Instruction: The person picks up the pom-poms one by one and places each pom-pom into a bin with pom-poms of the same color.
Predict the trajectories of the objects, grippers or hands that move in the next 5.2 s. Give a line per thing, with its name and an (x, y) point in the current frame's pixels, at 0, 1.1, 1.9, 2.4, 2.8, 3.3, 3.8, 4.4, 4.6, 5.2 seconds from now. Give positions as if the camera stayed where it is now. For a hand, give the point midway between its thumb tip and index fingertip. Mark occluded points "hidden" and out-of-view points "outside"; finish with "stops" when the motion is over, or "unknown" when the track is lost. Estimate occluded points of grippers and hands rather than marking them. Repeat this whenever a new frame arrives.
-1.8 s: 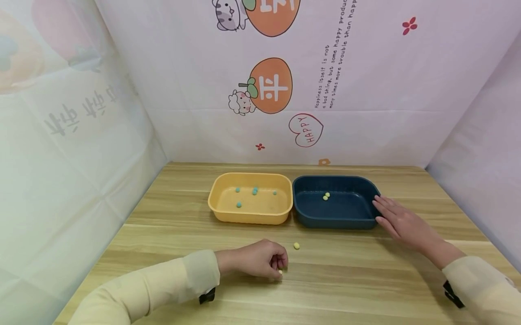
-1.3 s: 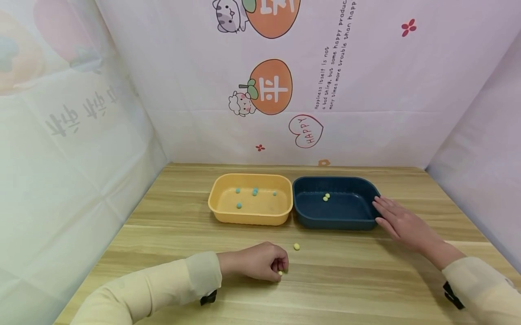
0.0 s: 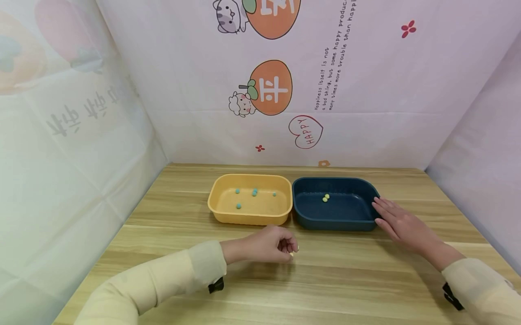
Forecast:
small yellow pom-pom: (291, 254) (314, 195) (318, 186) (316, 192) (314, 198) (312, 205) stops
left hand: (298, 256) (321, 196) (325, 186) (325, 187) (323, 188) (323, 188) (323, 187) (326, 194) (323, 200) (311, 222)

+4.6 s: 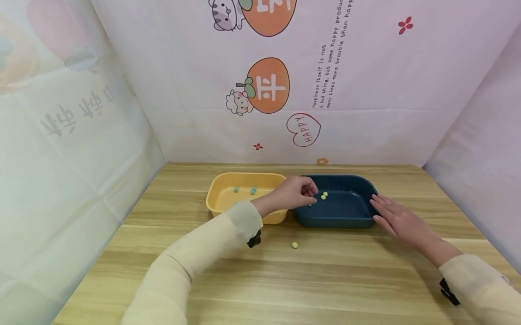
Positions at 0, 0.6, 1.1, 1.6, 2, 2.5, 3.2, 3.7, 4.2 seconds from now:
yellow pom-pom: (295, 245) (295, 245) (295, 245) (295, 245) (295, 245) (295, 244) (295, 245) (298, 242) (303, 237)
left hand: (322, 199) (309, 220) (303, 240) (303, 245) (303, 247) (302, 247) (301, 248) (304, 245) (310, 240)

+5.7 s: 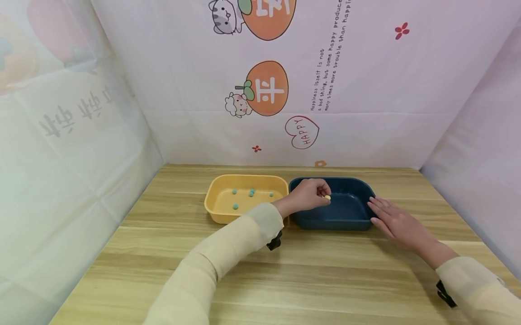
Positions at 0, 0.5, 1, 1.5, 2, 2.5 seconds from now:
yellow pom-pom: (328, 198) (332, 195) (332, 198) (331, 198) (321, 207) hidden

